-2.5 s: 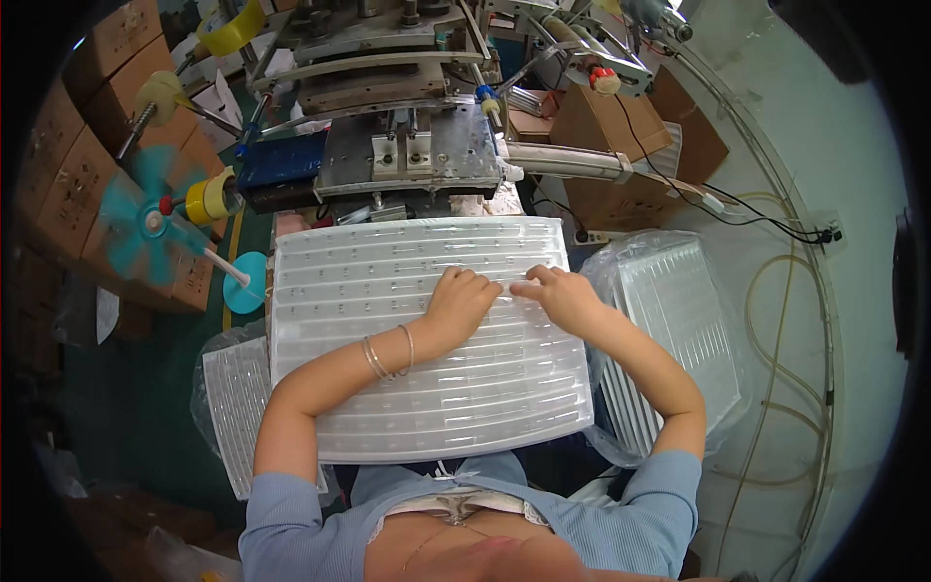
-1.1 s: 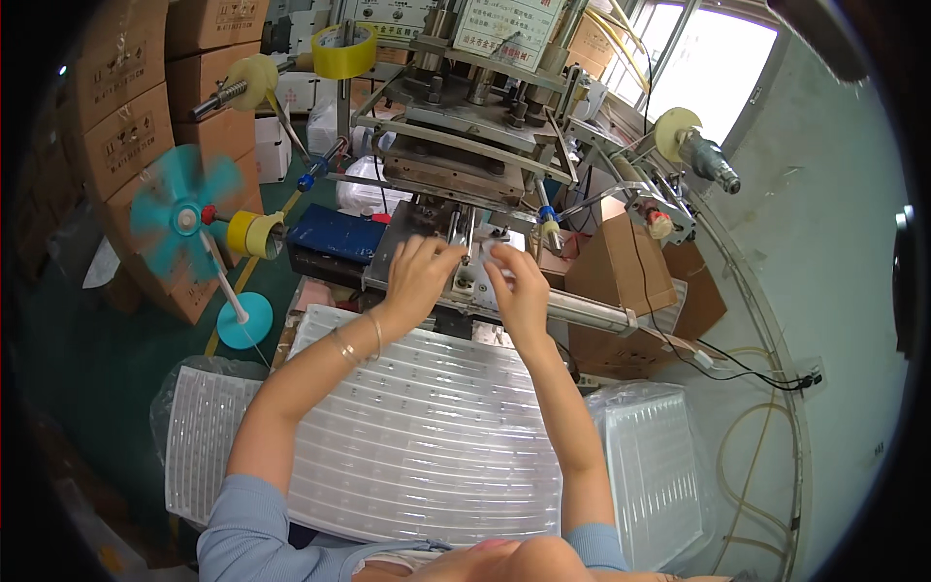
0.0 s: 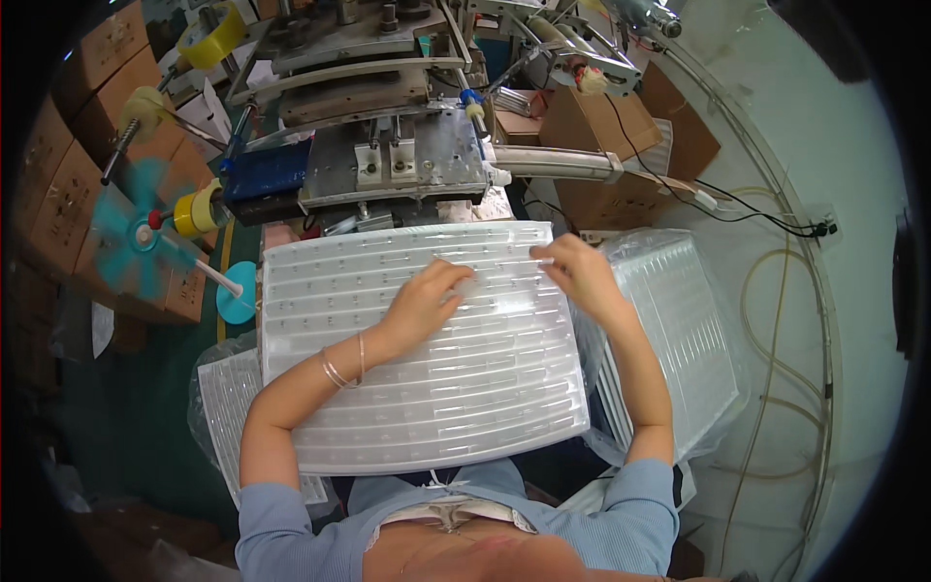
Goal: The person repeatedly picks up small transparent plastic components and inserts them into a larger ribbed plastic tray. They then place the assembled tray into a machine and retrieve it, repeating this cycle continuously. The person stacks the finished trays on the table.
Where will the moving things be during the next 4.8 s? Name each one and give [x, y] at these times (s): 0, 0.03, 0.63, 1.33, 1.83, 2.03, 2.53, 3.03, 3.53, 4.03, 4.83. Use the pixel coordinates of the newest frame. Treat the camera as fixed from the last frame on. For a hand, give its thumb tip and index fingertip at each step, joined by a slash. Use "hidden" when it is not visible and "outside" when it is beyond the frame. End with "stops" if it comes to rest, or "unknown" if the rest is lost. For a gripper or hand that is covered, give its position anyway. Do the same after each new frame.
small clear plastic cap: [384, 148] [384, 148] [385, 134] [387, 117] [359, 196] [332, 221] [388, 294] [439, 413] [436, 424] [443, 434] [575, 298]
small clear plastic cap: hidden hidden [537, 280] [534, 198] [381, 113] [377, 106] [380, 132] stops
left hand: [452, 296]/[465, 271] [463, 299]/[476, 276] [510, 305]/[518, 295] [413, 136]/[402, 119] [351, 231]/[357, 213] [329, 259]/[332, 241] [358, 316]/[349, 261] [415, 420]/[417, 367] [424, 443]/[412, 385] [436, 456]/[418, 397] [400, 441]/[383, 399]
right hand: [544, 270]/[536, 257] [546, 278]/[534, 267] [542, 283]/[541, 269] [543, 213]/[540, 195] [394, 131]/[395, 116] [393, 124]/[395, 110] [464, 223]/[465, 202] [465, 423]/[457, 389] [443, 438]/[436, 394] [449, 446]/[439, 403] [605, 288]/[586, 276]

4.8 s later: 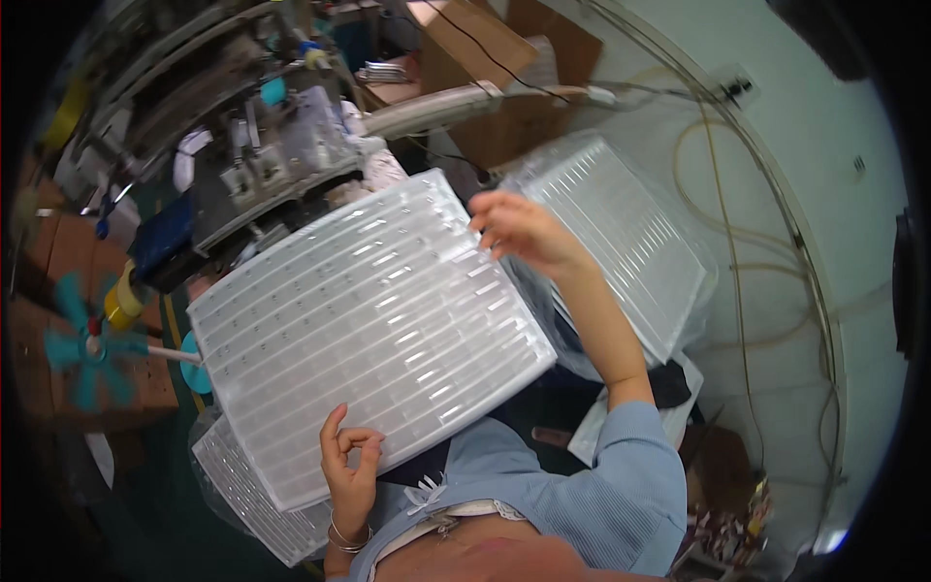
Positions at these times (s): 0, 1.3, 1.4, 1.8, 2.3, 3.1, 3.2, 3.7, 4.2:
small clear plastic cap: [477, 233] hidden hidden hidden hidden [595, 253] [569, 247] [467, 220] [271, 133]
left hand: [372, 441]/[339, 406] [450, 449]/[450, 420] [455, 449]/[456, 421] [469, 453]/[478, 427] [303, 267]/[294, 229] [444, 230]/[457, 204] [452, 243]/[463, 222] [248, 361]/[236, 340] [262, 409]/[251, 403]
right hand: [503, 211]/[481, 207] [638, 445]/[643, 444] [639, 444]/[644, 442] [640, 426]/[643, 424] [620, 415]/[627, 411] [596, 259]/[596, 250] [578, 254]/[576, 244] [482, 227]/[471, 208] [282, 141]/[281, 123]

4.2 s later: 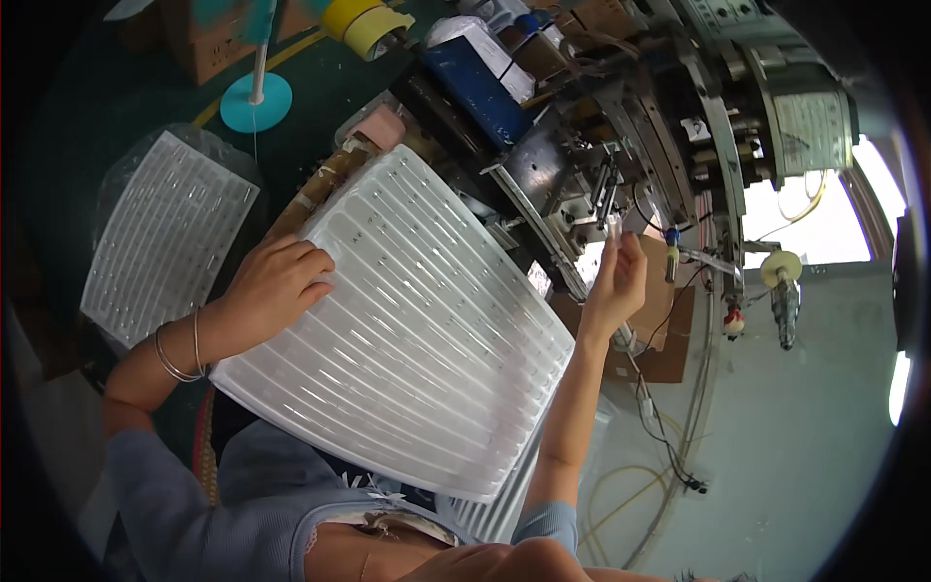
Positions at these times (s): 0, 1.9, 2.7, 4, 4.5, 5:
small clear plastic cap: [612, 228] hidden [536, 184] [336, 235] hidden hidden
small clear plastic cap: hidden [464, 321] [606, 191] hidden [592, 165] [519, 187]
small clear plastic cap: hidden hidden hidden [409, 273] [568, 284] [602, 186]
left hand: [322, 290]/[324, 274] [447, 324]/[466, 295] [521, 190]/[544, 168] [312, 245]/[328, 228] [539, 207]/[557, 184] [502, 202]/[524, 184]
right hand: [610, 245]/[622, 236] [462, 335]/[474, 319] [602, 201]/[608, 195] [414, 289]/[434, 279] [571, 286]/[580, 275] [594, 197]/[600, 189]

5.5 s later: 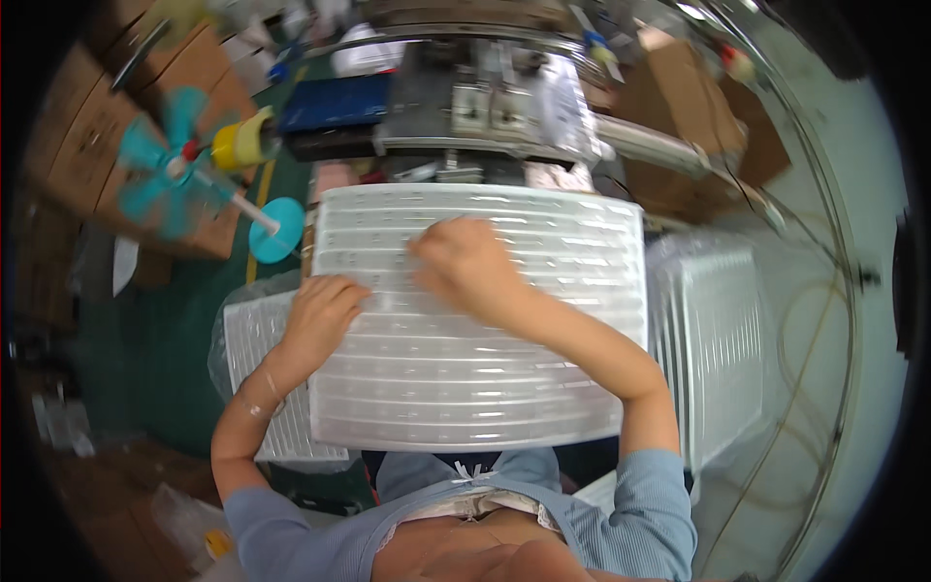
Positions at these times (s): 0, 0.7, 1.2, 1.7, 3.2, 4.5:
small clear plastic cap: [492, 73] [492, 73] [492, 73] [440, 153] hidden hidden
small clear plastic cap: hidden [511, 218] [579, 151] [489, 65] hidden [447, 291]
small clear plastic cap: hidden hidden hidden hidden [542, 189] [491, 65]
left hand: [356, 311]/[364, 294] [344, 295]/[348, 273] [437, 106]/[434, 81] [435, 169]/[440, 132] [376, 221]/[380, 198] [431, 302]/[442, 287]
right hand: [426, 271]/[422, 247] [497, 224]/[507, 206] [585, 165]/[583, 141] [492, 78]/[494, 65] [549, 200]/[546, 183] [494, 229]/[493, 208]

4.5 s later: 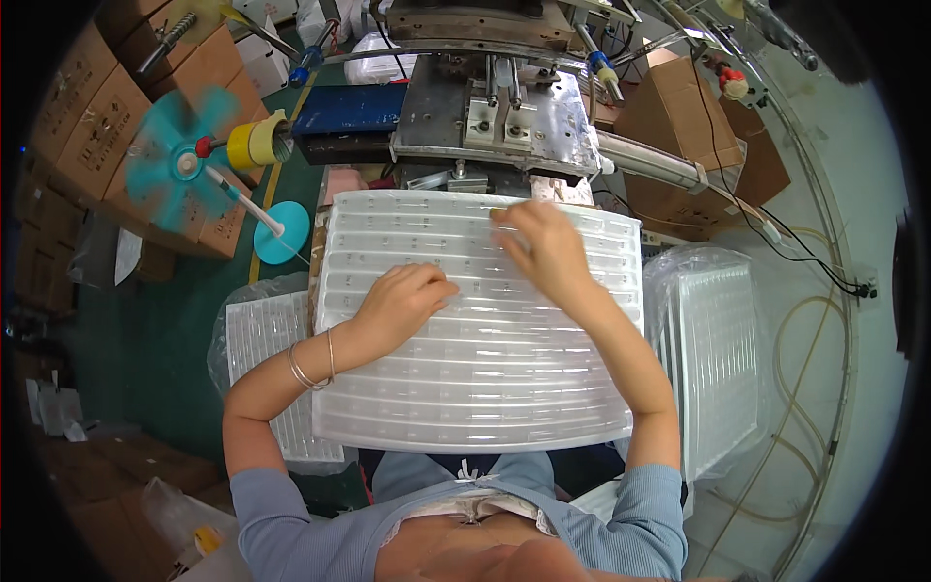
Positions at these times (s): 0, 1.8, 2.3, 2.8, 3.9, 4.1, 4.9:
small clear plastic cap: [503, 80] [462, 198] [478, 290] hidden hidden hidden hidden
small clear plastic cap: hidden [510, 75] [504, 88] hidden [467, 145] [450, 215] [476, 293]
small clear plastic cap: hidden hidden hidden [551, 224] [505, 76] [502, 71] [502, 98]
left hand: [436, 305]/[448, 291] [466, 220]/[478, 188] [463, 308]/[469, 296] [436, 287]/[440, 273] [455, 165]/[467, 141] [438, 233]/[453, 206] [463, 311]/[471, 299]
right hand: [500, 236]/[500, 217] [510, 86]/[512, 69] [522, 280]/[522, 262] [542, 241]/[553, 226] [503, 91]/[503, 71] [496, 88]/[502, 71] [536, 305]/[540, 294]

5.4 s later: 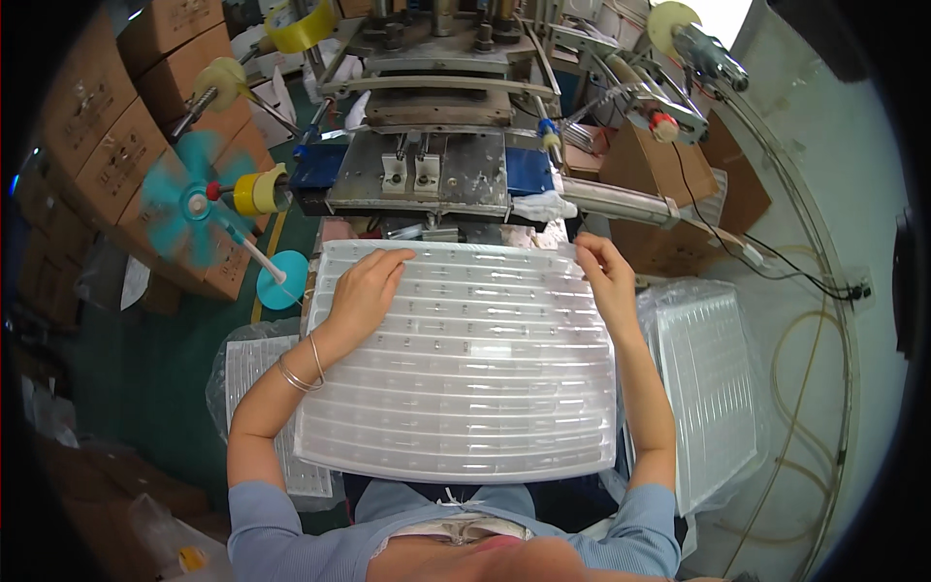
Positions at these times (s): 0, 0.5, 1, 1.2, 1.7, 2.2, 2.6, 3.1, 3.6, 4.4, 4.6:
small clear plastic cap: [461, 142] [459, 131] [463, 286] [497, 342] [483, 337] hidden hidden hidden hidden hidden hidden
small clear plastic cap: [573, 252] [508, 171] [463, 142] [463, 142] [463, 142] [448, 135] [435, 130] [421, 201] [515, 337] hidden hidden
small clear plastic cap: hidden hidden hidden hidden [523, 341] [540, 312] [537, 202] [464, 132] [462, 141] hidden hidden
small clear plastic cap: hidden hidden hidden hidden hidden hidden hidden hidden hidden [581, 279] [571, 252]
left hand: [406, 273]/[411, 255] [449, 143]/[451, 127] [450, 297]/[467, 274] [476, 347]/[495, 332] [463, 346]/[477, 340] [419, 281]/[423, 256] [453, 154]/[444, 135] [420, 219]/[417, 181] [503, 344]/[514, 326] [442, 288]/[446, 267] [424, 230]/[423, 204]
right hand: [576, 254]/[576, 244] [506, 179]/[506, 159] [477, 153]/[486, 127] [516, 244]/[519, 220] [526, 352]/[528, 341] [536, 324]/[543, 310] [543, 211]/[541, 194] [464, 140]/[466, 134] [549, 280]/[550, 263] [578, 288]/[585, 283] [579, 250]/[574, 239]

